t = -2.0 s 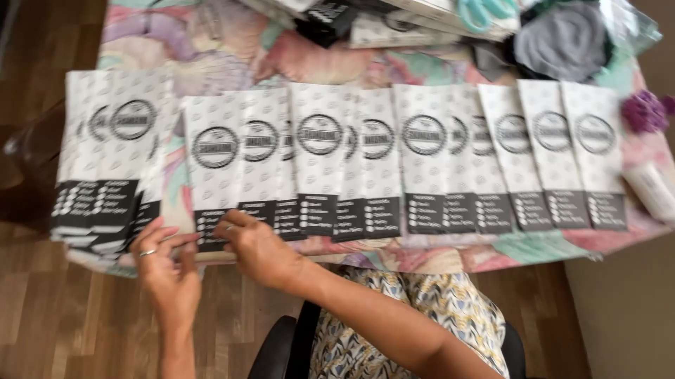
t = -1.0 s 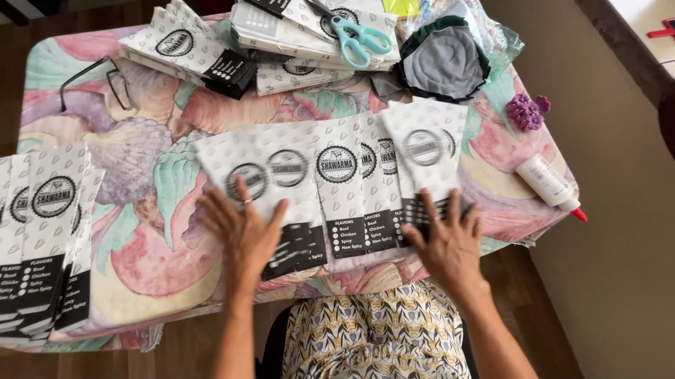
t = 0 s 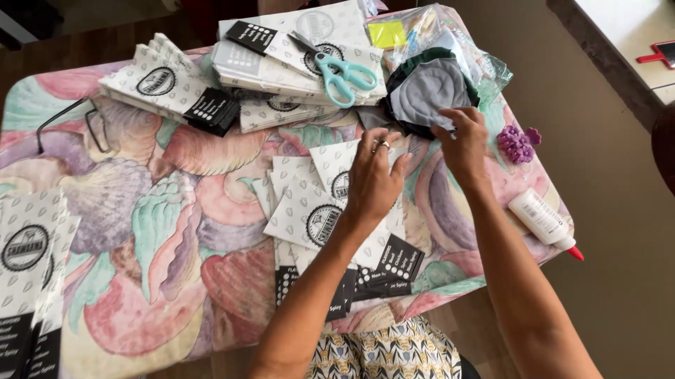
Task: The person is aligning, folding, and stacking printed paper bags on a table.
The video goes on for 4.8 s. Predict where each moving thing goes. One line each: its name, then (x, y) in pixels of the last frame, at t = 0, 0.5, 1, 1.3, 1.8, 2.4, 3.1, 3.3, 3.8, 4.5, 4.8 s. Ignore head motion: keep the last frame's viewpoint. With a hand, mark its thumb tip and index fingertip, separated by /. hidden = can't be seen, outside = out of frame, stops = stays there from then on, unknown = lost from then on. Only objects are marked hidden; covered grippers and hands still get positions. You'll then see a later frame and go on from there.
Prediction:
round grey and dark green cloth pad: (432, 93) (507, 223) (408, 358) (399, 343) (400, 346) (398, 345) (402, 346) (402, 346) (399, 347) (395, 355) (395, 355)
left hand: (411, 155)/(398, 134) (359, 223)/(349, 204) (386, 362)/(382, 351) (400, 358)/(386, 332) (385, 343)/(393, 330) (381, 342)/(376, 344) (387, 333)/(378, 340) (397, 374)/(374, 348) (355, 364)/(369, 361) (294, 263)/(273, 255) (307, 253)/(278, 237)
right hand: (432, 130)/(441, 109) (554, 247)/(545, 229) outside (403, 367)/(403, 338) (414, 350)/(417, 347) (409, 358)/(420, 352) (426, 362)/(431, 357) (417, 373)/(425, 357) (442, 343)/(435, 335) (394, 250)/(403, 227) (385, 244)/(407, 229)

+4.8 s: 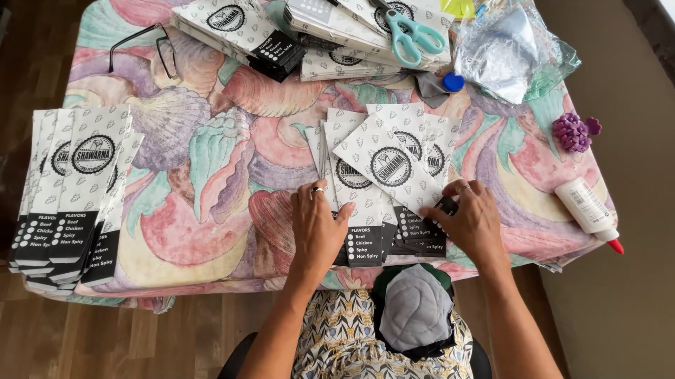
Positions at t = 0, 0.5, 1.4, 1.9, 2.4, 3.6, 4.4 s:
bunch of printed shawarma paper bags: (384, 186) (383, 187) (384, 189) (385, 178) (348, 173) (387, 191) (391, 185)
left hand: (352, 200)/(324, 182) (358, 201)/(333, 183) (379, 195)/(350, 172) (380, 195)/(354, 173) (355, 185)/(341, 179) (326, 205)/(300, 162) (352, 198)/(323, 153)
right hand: (424, 208)/(446, 197) (419, 202)/(434, 197) (402, 188)/(434, 157) (380, 194)/(401, 164) (403, 181)/(399, 175) (429, 198)/(452, 165) (460, 200)/(500, 149)

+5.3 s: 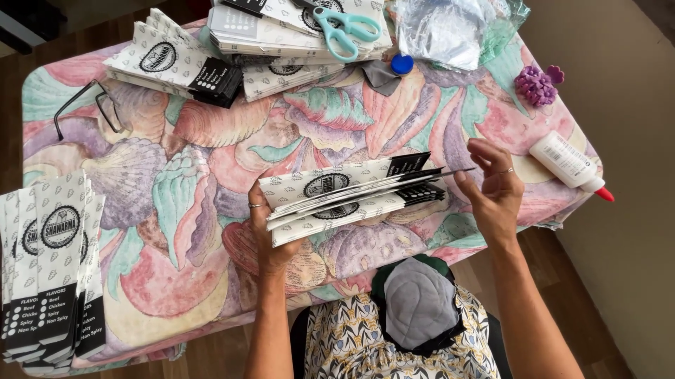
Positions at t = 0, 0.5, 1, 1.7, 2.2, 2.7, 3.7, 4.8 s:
left hand: (328, 223)/(275, 174) (320, 219)/(272, 175) (317, 225)/(269, 182) (313, 221)/(273, 186) stops
right hand: (453, 172)/(470, 142) (451, 169)/(447, 161) (430, 165)/(430, 153) (432, 181)/(434, 168) (421, 186)/(425, 166) (426, 175)/(429, 154) (431, 183)/(433, 152) (426, 148)/(423, 141)

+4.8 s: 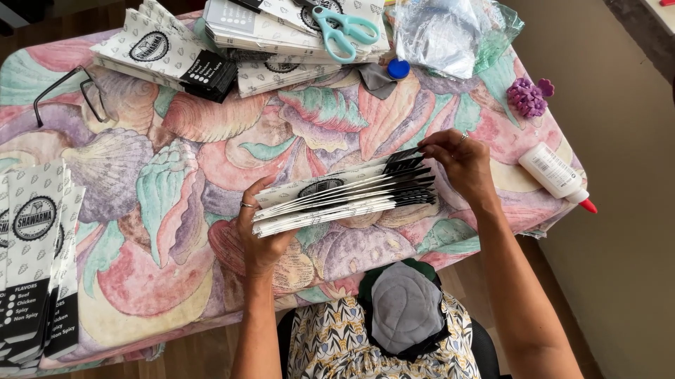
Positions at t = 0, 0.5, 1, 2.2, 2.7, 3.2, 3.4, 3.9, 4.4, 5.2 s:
right hand: (422, 150)/(419, 143) (432, 180)/(432, 174) (425, 181)/(426, 172) (428, 171)/(423, 162) (431, 183)/(430, 183) (427, 180)/(425, 178) (431, 186)/(432, 185) (432, 180)/(433, 181) (426, 185)/(425, 179) (404, 196)/(407, 167)

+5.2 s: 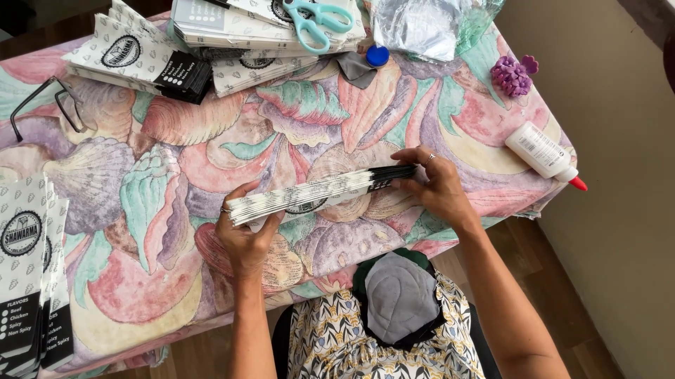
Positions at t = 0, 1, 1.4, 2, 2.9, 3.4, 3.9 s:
right hand: (392, 186)/(393, 156) (415, 171)/(414, 167) (413, 175)/(415, 174) (417, 174)/(413, 173) (412, 175)/(414, 167) (408, 170)/(415, 167) (414, 170)/(415, 168)

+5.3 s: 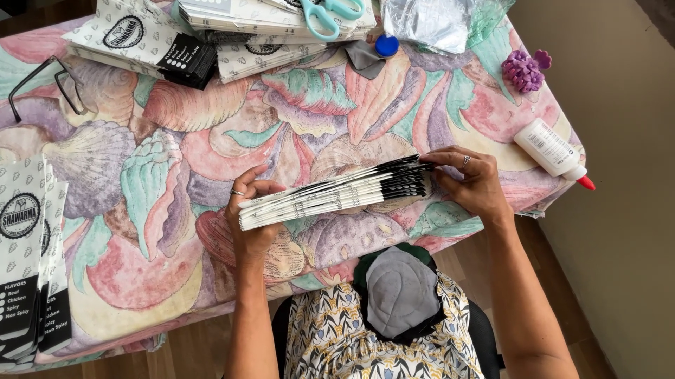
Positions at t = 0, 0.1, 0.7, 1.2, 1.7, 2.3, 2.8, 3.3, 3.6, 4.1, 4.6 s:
bunch of printed shawarma paper bags: (334, 193) (334, 193) (335, 193) (334, 191) (331, 188) (329, 185) (325, 188) (372, 284) (456, 338) (401, 300) (392, 354)
left hand: (291, 205)/(267, 168) (292, 205)/(267, 168) (290, 205)/(266, 169) (289, 205)/(265, 169) (295, 203)/(269, 173) (289, 207)/(258, 178) (283, 208)/(259, 187) (382, 333)/(337, 206) (475, 350)/(413, 353) (399, 303)/(360, 325) (387, 362)/(375, 353)
right hand: (429, 167)/(425, 162) (428, 170)/(426, 162) (420, 160)/(424, 160) (426, 168)/(421, 160) (408, 178)/(412, 161) (395, 188)/(407, 131) (411, 182)/(409, 161) (487, 265)/(497, 228) (453, 340)/(471, 331) (398, 324)/(381, 292) (383, 378)/(410, 357)

